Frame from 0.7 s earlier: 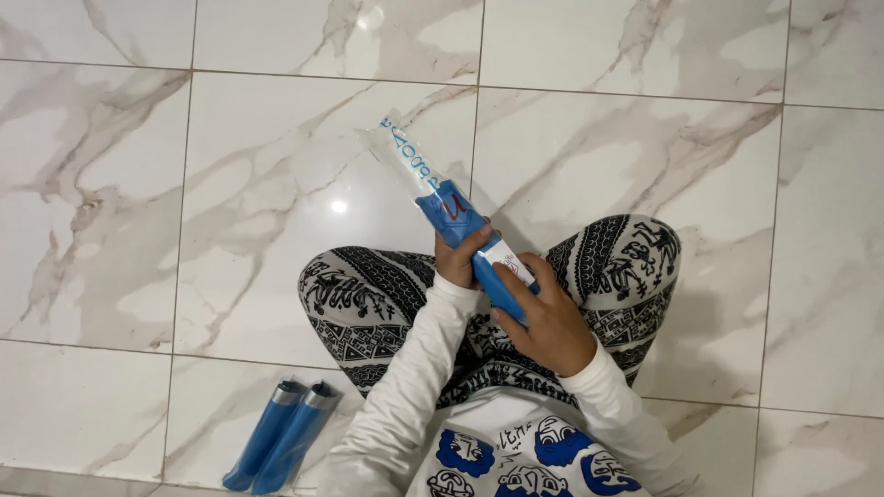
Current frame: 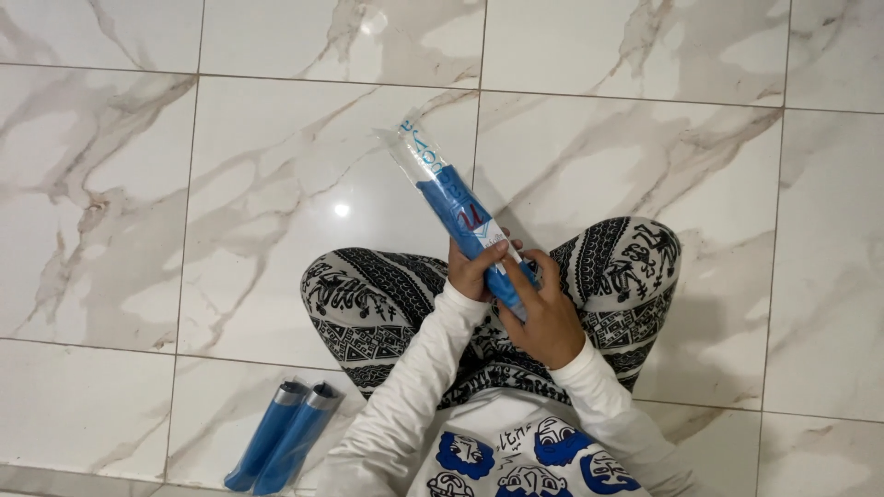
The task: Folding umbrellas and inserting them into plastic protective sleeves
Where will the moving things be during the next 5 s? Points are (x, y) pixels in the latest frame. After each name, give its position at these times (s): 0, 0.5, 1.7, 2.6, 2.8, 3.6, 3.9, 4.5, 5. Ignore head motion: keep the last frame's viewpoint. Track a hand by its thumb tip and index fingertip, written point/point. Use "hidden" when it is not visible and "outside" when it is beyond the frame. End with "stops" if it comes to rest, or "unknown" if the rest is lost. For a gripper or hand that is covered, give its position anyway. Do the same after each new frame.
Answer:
folded blue umbrella: (478, 242) (474, 231) (421, 247) (272, 415) outside outside outside hidden hidden
clear printed plastic sleeve: (453, 208) (465, 217) (421, 250) (271, 418) outside outside outside hidden hidden
left hand: (512, 238)/(483, 219) (507, 240)/(488, 226) (441, 313)/(430, 272) (231, 484)/(226, 475) outside outside outside (323, 295)/(307, 282) (453, 171)/(443, 152)
right hand: (503, 298)/(501, 252) (488, 291)/(495, 252) (434, 272)/(441, 227) (252, 399)/(249, 361) outside/(215, 464) outside outside (480, 200)/(475, 177) (532, 165)/(541, 134)

